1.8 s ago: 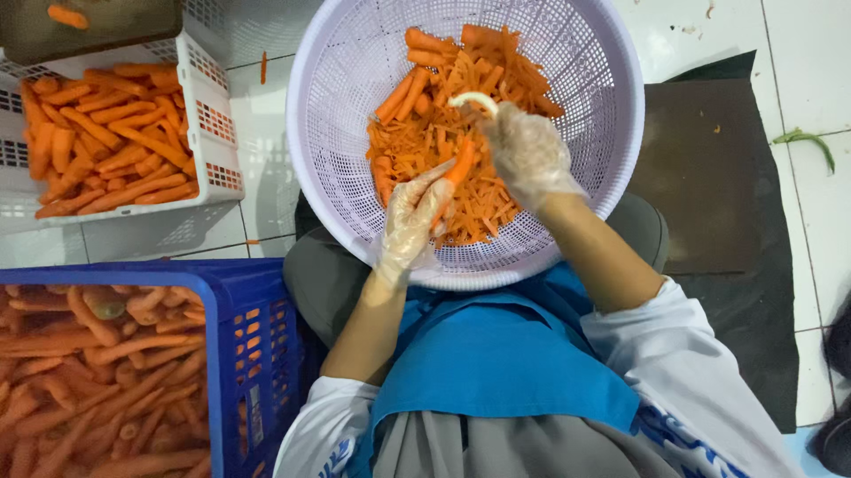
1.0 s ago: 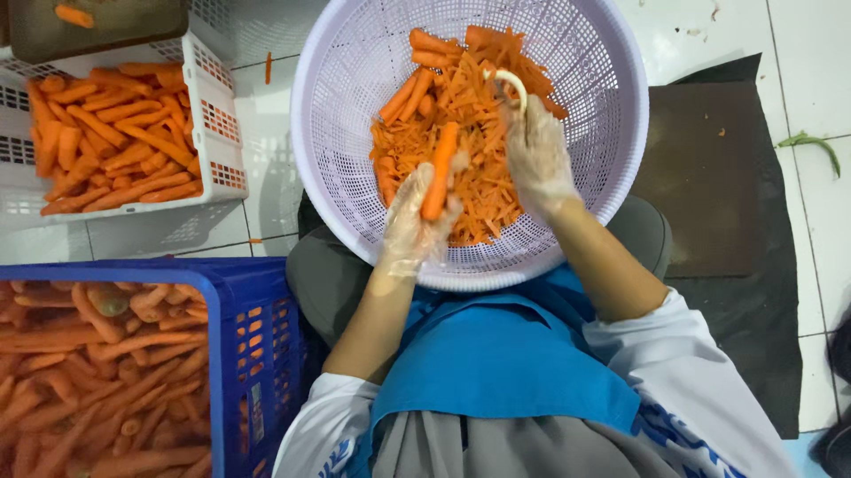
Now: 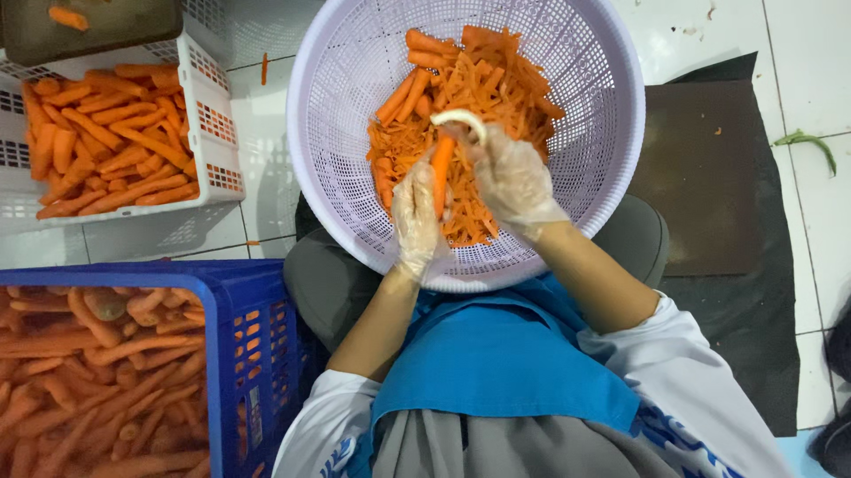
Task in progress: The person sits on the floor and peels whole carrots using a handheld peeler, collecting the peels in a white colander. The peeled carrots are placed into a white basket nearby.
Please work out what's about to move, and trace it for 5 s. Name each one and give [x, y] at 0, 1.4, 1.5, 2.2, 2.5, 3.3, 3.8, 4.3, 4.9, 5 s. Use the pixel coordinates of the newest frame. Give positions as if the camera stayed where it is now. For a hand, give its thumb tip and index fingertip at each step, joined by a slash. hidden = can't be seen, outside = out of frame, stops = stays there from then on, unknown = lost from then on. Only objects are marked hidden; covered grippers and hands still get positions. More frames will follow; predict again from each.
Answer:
white handheld peeler: [475, 125] [467, 183] [479, 165] [459, 167] [520, 88] [465, 157] [467, 156] [468, 151] [461, 159] [474, 116]
short tapered carrot: [441, 173] [432, 153] [424, 158] [441, 174] [447, 174] [442, 181] [444, 178] [442, 180] [439, 172] [441, 162]
left hand: [421, 167]/[440, 145] [422, 147]/[432, 135] [407, 141]/[422, 137] [418, 161]/[438, 171] [421, 169]/[452, 169] [430, 165]/[447, 167] [424, 164]/[449, 168] [422, 153]/[449, 167] [416, 163]/[440, 172] [422, 161]/[428, 172]
right hand: [477, 128]/[481, 133] [443, 201]/[439, 186] [468, 195]/[454, 190] [463, 172]/[481, 182] [511, 104]/[521, 116] [461, 161]/[482, 160] [458, 161]/[477, 152] [468, 153]/[473, 161] [461, 157]/[476, 163] [476, 130]/[488, 126]

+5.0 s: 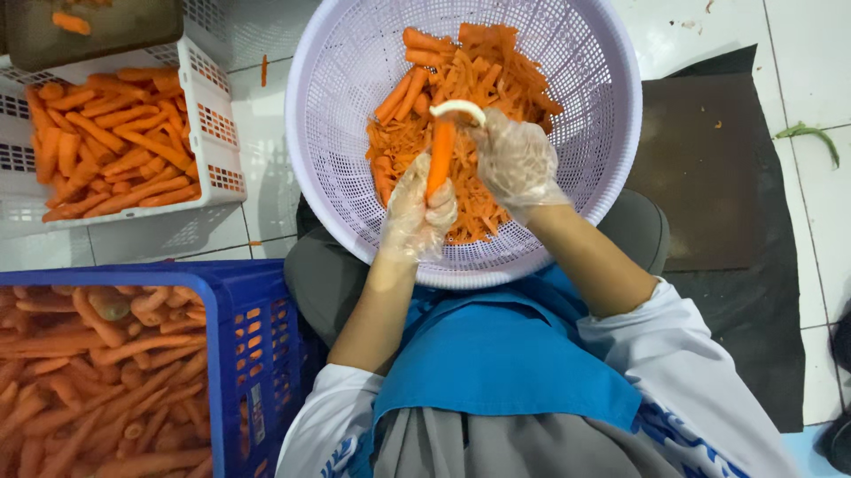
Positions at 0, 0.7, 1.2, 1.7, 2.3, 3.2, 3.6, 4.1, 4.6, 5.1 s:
white handheld peeler: [473, 113] [528, 88] [504, 108] [510, 67] [524, 78] [513, 93] [458, 175] [469, 150] [469, 137] [513, 88]
short tapered carrot: [440, 159] [428, 171] [439, 173] [452, 155] [451, 166] [441, 170] [444, 171] [443, 180] [441, 169] [475, 149]
left hand: [421, 158]/[428, 169] [431, 144]/[422, 145] [444, 146]/[431, 140] [439, 157]/[443, 160] [429, 168]/[451, 167] [419, 153]/[444, 136] [428, 168]/[438, 160] [424, 162]/[450, 159] [414, 160]/[445, 166] [461, 174]/[464, 166]
right hand: [475, 127]/[487, 123] [524, 106]/[512, 117] [481, 131]/[482, 138] [491, 105]/[473, 105] [520, 102]/[502, 101] [510, 112]/[508, 127] [458, 182]/[471, 173] [475, 141]/[484, 150] [477, 149]/[496, 164] [477, 130]/[475, 123]

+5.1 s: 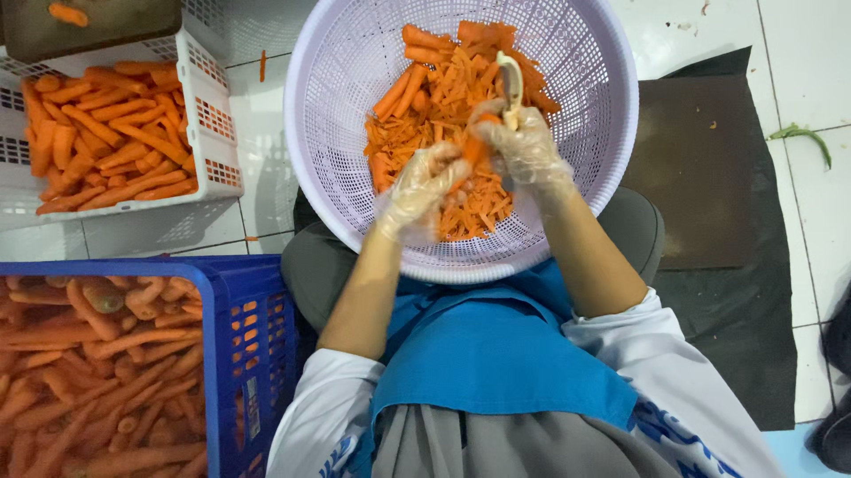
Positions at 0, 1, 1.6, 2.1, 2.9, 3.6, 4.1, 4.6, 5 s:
white handheld peeler: [512, 86] [530, 94] [511, 103] [459, 147] [502, 87] [462, 127] [480, 118] [494, 102] [482, 96]
long slender carrot: [392, 93] [392, 93] [394, 80] [441, 149] [433, 168] [423, 167] stops
left hand: [459, 172]/[462, 164] [299, 10]/[307, 20] [400, 92]/[400, 96] [426, 157]/[438, 161] [410, 172]/[433, 178] [407, 166]/[429, 171] [403, 163]/[435, 159] [407, 167]/[434, 164] [404, 165]/[440, 165]
right hand: [476, 128]/[474, 121] [505, 119]/[495, 128] [505, 125]/[507, 127] [462, 154]/[469, 154] [494, 103]/[497, 120] [467, 145]/[472, 152] [473, 135]/[476, 139] [489, 121]/[489, 126] [489, 124]/[494, 120]

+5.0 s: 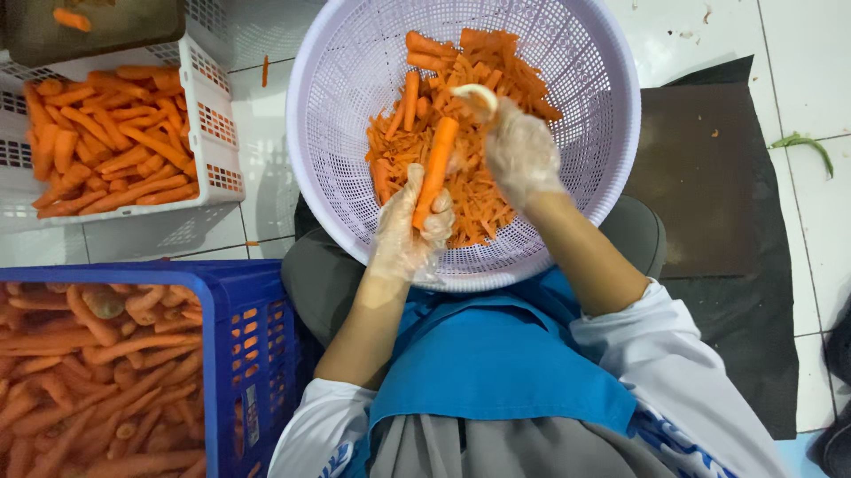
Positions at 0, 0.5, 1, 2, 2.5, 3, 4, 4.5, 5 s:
white handheld peeler: [488, 100] [471, 115] [464, 132] [498, 131] [508, 89] [511, 82] [489, 98] [480, 114] [462, 153]
long slender carrot: [435, 173] [432, 177] [431, 186] [431, 145] [441, 171] [435, 173] [445, 179] stops
left hand: [411, 169]/[447, 169] [410, 172]/[432, 176] [413, 176]/[438, 175] [419, 148]/[433, 150] [417, 174]/[451, 173] [412, 172]/[454, 166] [415, 177]/[448, 174] [413, 173]/[452, 175] [416, 170]/[442, 176]
right hand: [496, 127]/[500, 124] [473, 126]/[484, 128] [467, 143]/[478, 144] [474, 157]/[468, 142] [501, 106]/[511, 128] [502, 96]/[511, 112] [494, 119]/[503, 131] [484, 132]/[495, 136] [465, 153]/[477, 151]

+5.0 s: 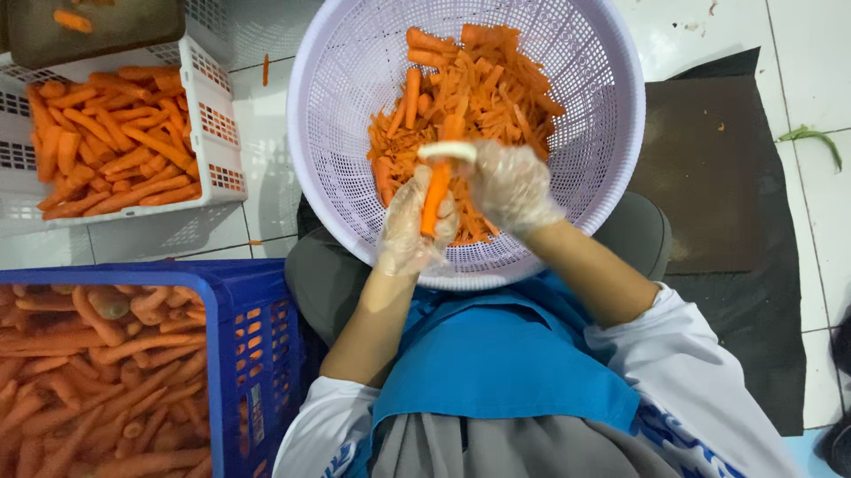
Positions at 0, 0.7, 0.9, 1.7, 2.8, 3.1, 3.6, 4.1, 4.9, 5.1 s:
white handheld peeler: [463, 153] [483, 102] [502, 94] [453, 179] [533, 103] [526, 114] [500, 113] [512, 85] [470, 127] [492, 107]
long slender carrot: [440, 177] [440, 178] [433, 174] [434, 171] [187, 80] hidden hidden hidden hidden hidden
medium slender carrot: [412, 98] [412, 98] [412, 98] [412, 98] [412, 98] [412, 98] [423, 93] [484, 142] [437, 172] [428, 165]
left hand: [417, 170]/[443, 176] [415, 175]/[454, 170] [410, 171]/[449, 167] [414, 165]/[451, 172] [174, 98]/[172, 94] [225, 34]/[182, 28] [424, 109]/[410, 98] [468, 151]/[476, 119] [420, 164]/[441, 169] [410, 157]/[438, 158]
right hand: [466, 153]/[478, 150] [481, 123]/[499, 139] [495, 115]/[492, 119] [458, 173]/[463, 164] [500, 145]/[501, 138] [504, 146]/[496, 146] [506, 130]/[507, 107] [491, 112]/[480, 115] [479, 141]/[491, 143] [487, 134]/[488, 138]

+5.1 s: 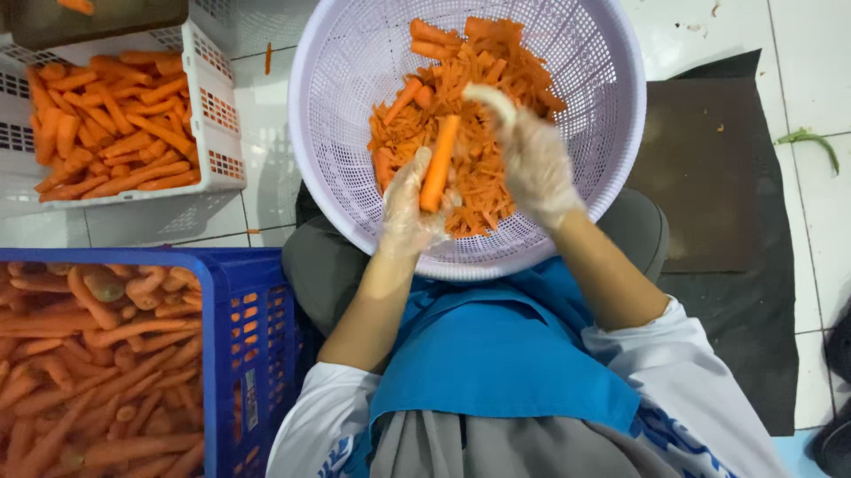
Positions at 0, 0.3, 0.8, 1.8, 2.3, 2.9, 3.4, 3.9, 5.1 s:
white handheld peeler: [501, 105] [480, 132] [468, 154] [449, 172] [476, 138] [453, 171] [497, 111] [521, 86] [495, 129]
left hand: [417, 154]/[445, 156] [420, 160]/[446, 168] [422, 160]/[449, 169] [422, 158]/[442, 153] [421, 161]/[439, 170] [417, 160]/[448, 151] [413, 165]/[444, 162] [414, 161]/[456, 154] [421, 136]/[441, 111]
right hand: [495, 132]/[496, 136] [482, 142]/[497, 148] [472, 158]/[482, 159] [457, 176]/[473, 174] [479, 144]/[490, 150] [467, 172]/[474, 163] [487, 133]/[497, 146] [509, 111]/[507, 127] [489, 155]/[485, 148]

